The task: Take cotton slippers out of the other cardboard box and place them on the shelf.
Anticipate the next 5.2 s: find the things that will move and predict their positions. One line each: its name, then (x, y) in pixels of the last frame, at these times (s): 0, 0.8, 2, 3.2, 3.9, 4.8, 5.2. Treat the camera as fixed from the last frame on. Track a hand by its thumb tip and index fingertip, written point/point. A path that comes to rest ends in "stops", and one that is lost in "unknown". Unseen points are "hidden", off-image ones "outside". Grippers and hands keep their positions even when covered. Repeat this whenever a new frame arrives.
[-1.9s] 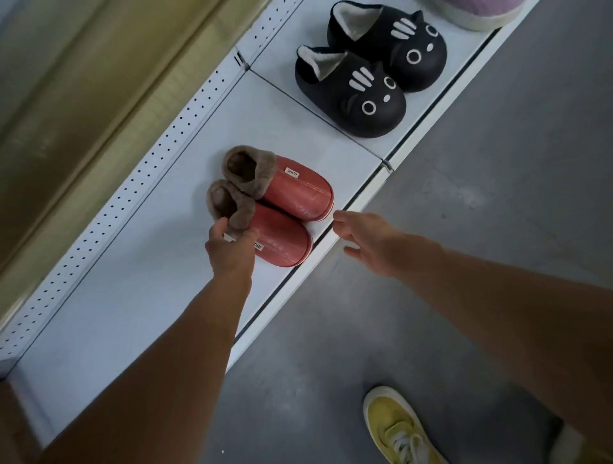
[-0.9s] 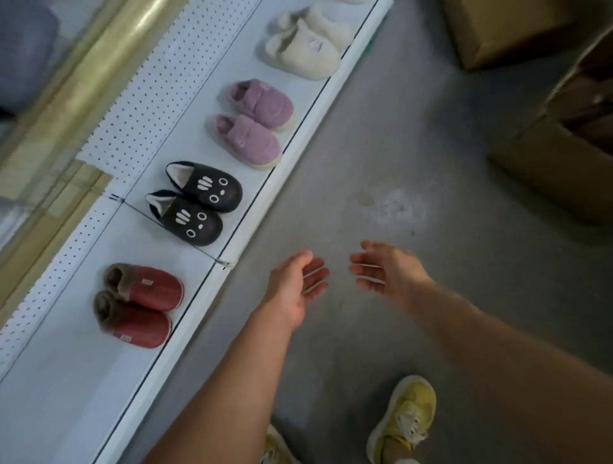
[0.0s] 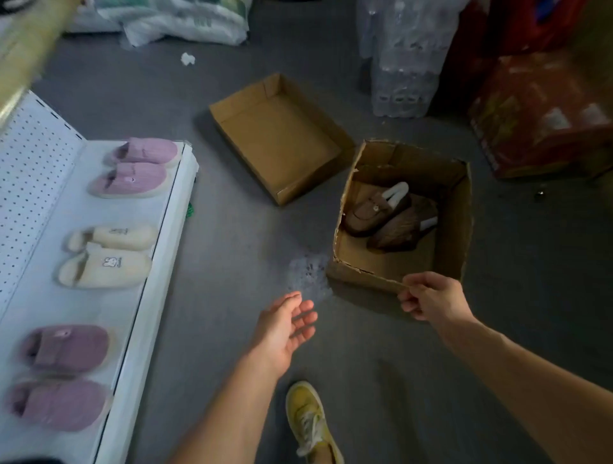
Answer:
brown ribbed cotton slipper: (374, 209) (374, 209) (383, 206) (345, 70) hidden hidden hidden
brown ribbed cotton slipper: (404, 228) (404, 228) (426, 217) (515, 133) outside hidden hidden
left hand: (301, 298)/(302, 295) (359, 207)/(361, 206) (383, 194)/(381, 195) (346, 58)/(320, 80) unknown
right hand: (416, 288)/(404, 284) (423, 231)/(417, 229) (424, 209)/(430, 213) (584, 107)/(563, 116) unknown

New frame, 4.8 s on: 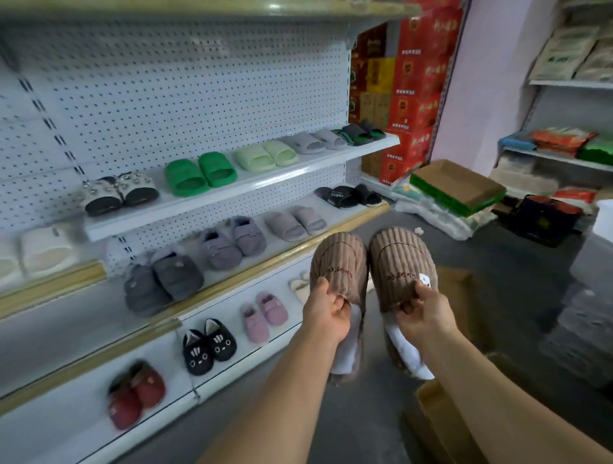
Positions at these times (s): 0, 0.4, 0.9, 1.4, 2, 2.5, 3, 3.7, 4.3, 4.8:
brown ribbed cotton slipper: (340, 287) (235, 313) (36, 364) outside outside outside outside outside (21, 363) (66, 327)
brown ribbed cotton slipper: (403, 287) (308, 292) (145, 331) (86, 336) (61, 357) (69, 358) (20, 369) outside outside (22, 358)
left hand: (328, 277)/(334, 275) (226, 304)/(240, 303) (34, 357)/(70, 352) outside outside outside outside outside outside (19, 383)/(5, 388)
right hand: (410, 283)/(409, 287) (312, 287)/(312, 287) (142, 316)/(150, 317) (95, 323)/(94, 319) (67, 336)/(66, 341) (74, 330)/(84, 333) (23, 342)/(23, 351) outside (48, 381)/(57, 365) (82, 329)/(94, 323)

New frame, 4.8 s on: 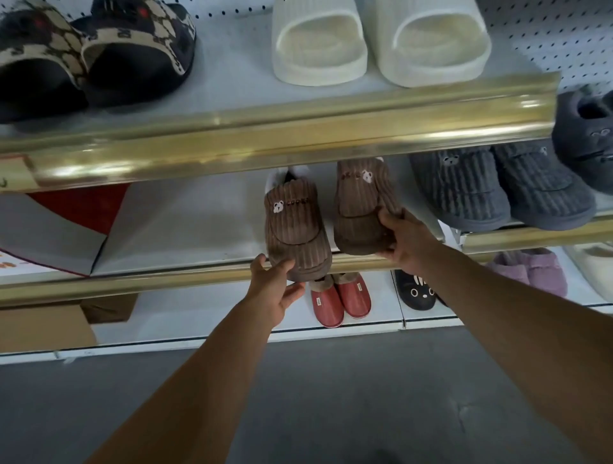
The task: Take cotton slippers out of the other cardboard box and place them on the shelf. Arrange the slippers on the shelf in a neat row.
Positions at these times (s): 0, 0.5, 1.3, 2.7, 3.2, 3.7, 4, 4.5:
brown ribbed cotton slipper: (364, 203) (357, 206) (477, 318) hidden hidden hidden hidden hidden
brown ribbed cotton slipper: (296, 225) (291, 215) (271, 336) hidden hidden hidden hidden hidden
left hand: (294, 262)/(269, 254) (287, 257)/(279, 245) (554, 430)/outside unknown
right hand: (376, 214)/(381, 207) (379, 233)/(386, 214) unknown

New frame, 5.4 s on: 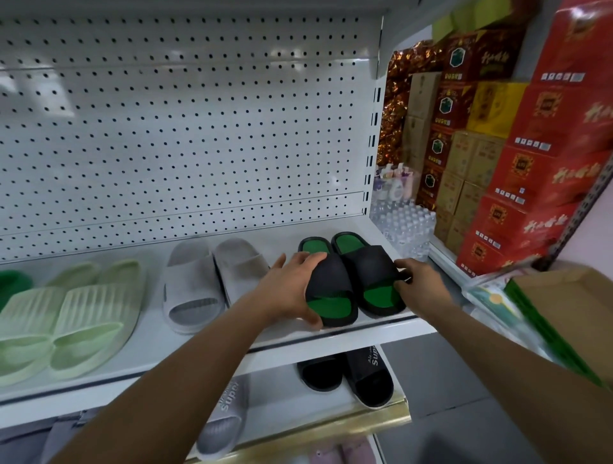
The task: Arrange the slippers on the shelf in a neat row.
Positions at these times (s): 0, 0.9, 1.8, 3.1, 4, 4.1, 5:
black and green slide: (326, 281) (338, 274) (339, 268) stops
black and green slide: (369, 273) (380, 267) (380, 257) stops
grey slide: (192, 285) (192, 285) (194, 286) (208, 294) (208, 288) stops
grey slide: (241, 268) (241, 268) (248, 285) (254, 288) (259, 280) stops
pale green slide: (34, 325) (34, 325) (34, 325) (34, 325) (34, 325) (34, 325) (61, 320)
pale green slide: (99, 318) (99, 318) (99, 318) (99, 318) (99, 318) (99, 318) (116, 309)
left hand: (323, 325)/(326, 250) (337, 313)/(330, 241) (189, 315)/(181, 249) (189, 320)/(201, 261) (69, 309)/(78, 253) (38, 321)/(53, 263) (21, 343)/(51, 279)
right hand: (400, 282)/(394, 262) (408, 279)/(401, 264) (256, 304)/(251, 247) (254, 314)/(249, 258) (196, 278)/(189, 247) (159, 293)/(153, 263) (103, 332)/(107, 275)

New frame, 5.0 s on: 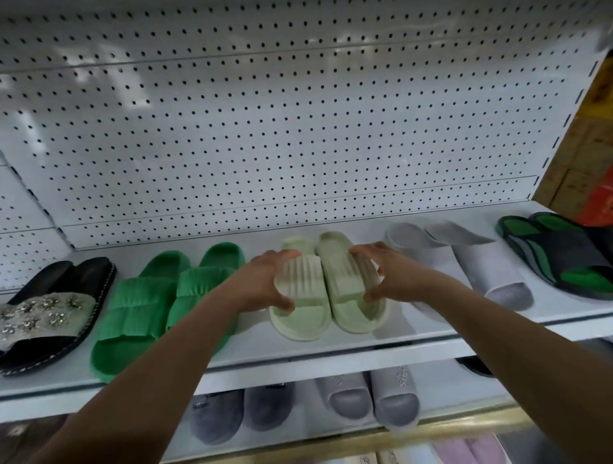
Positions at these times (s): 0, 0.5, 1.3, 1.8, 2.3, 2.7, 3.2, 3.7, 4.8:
pale green slide: (300, 289) (303, 288) (300, 290) (309, 278) stops
pale green slide: (351, 281) (351, 281) (350, 279) (359, 266) stops
bright green slide: (139, 314) (139, 314) (139, 314) (145, 316) (170, 300) (175, 299) (157, 302) (165, 293) (165, 293)
bright green slide: (206, 287) (206, 287) (206, 287) (209, 302) (225, 293) (230, 294) (229, 293) (240, 272) (240, 272)
black slide with pearl strap: (19, 306) (19, 306) (19, 306) (19, 306) (19, 306) (19, 306) (19, 306) (29, 317) (44, 310)
black slide with pearl strap: (59, 316) (59, 316) (59, 316) (59, 316) (59, 316) (59, 316) (59, 316) (63, 313) (72, 307)
left hand: (294, 306)/(301, 250) (294, 307)/(301, 249) (293, 307)/(283, 257) (110, 352)/(140, 269) (134, 326)/(156, 255) (135, 327)/(155, 255) (102, 326)/(101, 259) outside outside
right hand: (366, 301)/(349, 249) (365, 300)/(349, 249) (339, 266)/(348, 243) (202, 329)/(210, 258) (215, 314)/(214, 253) (212, 319)/(213, 256) (189, 292)/(193, 239) (13, 355)/(41, 289) (39, 334)/(53, 283)

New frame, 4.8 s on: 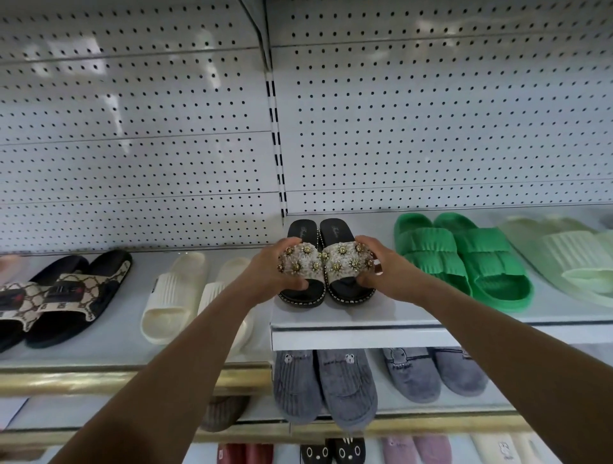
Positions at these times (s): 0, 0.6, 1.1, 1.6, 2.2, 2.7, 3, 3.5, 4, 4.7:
black slide with pearl strap: (302, 263) (302, 262) (332, 258) stops
cream white slide: (173, 298) (173, 298) (173, 298) (175, 297) (192, 306) (199, 300) stops
cream white slide: (222, 297) (222, 297) (222, 297) (220, 304) (234, 300) (235, 294) (235, 294) stops
black slide with beige patterned strap: (79, 298) (79, 298) (79, 298) (79, 298) (79, 298) (79, 298) (79, 298) (79, 298) (79, 298) (92, 300)
left hand: (308, 285)/(303, 239) (304, 290)/(285, 239) (168, 287)/(165, 256) (160, 331)/(169, 271) (172, 339)/(188, 278) (189, 315)/(187, 273) (189, 314)/(187, 272) (163, 306)/(151, 270) (20, 311)/(18, 276) outside/(16, 279)
right hand: (357, 278)/(354, 236) (364, 282)/(357, 235) (219, 252)/(216, 224) (189, 357)/(238, 290) (210, 350)/(249, 301) (212, 344)/(246, 295) (213, 344)/(246, 295) (201, 320)/(214, 280) (70, 323)/(90, 289) (95, 311)/(106, 305)

